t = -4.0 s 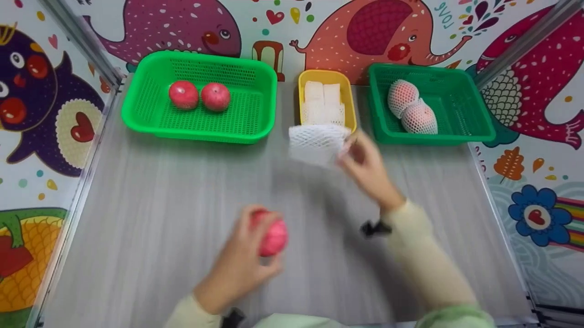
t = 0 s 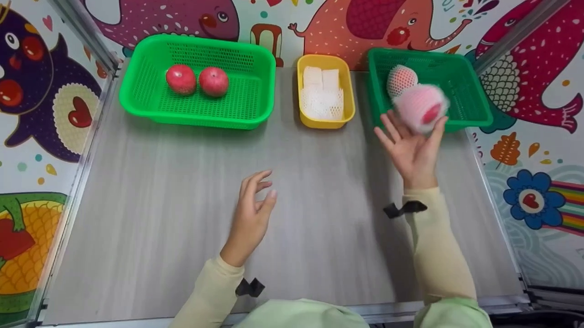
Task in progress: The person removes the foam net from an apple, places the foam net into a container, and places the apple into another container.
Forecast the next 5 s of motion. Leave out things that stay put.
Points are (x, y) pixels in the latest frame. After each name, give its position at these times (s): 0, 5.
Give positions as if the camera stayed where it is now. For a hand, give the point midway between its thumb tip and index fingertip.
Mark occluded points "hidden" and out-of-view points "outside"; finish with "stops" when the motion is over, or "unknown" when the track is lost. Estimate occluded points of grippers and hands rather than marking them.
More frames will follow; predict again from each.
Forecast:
red apple: (214, 82) (326, 214)
white foam net: (323, 103) (328, 209)
left hand: (276, 186) (305, 216)

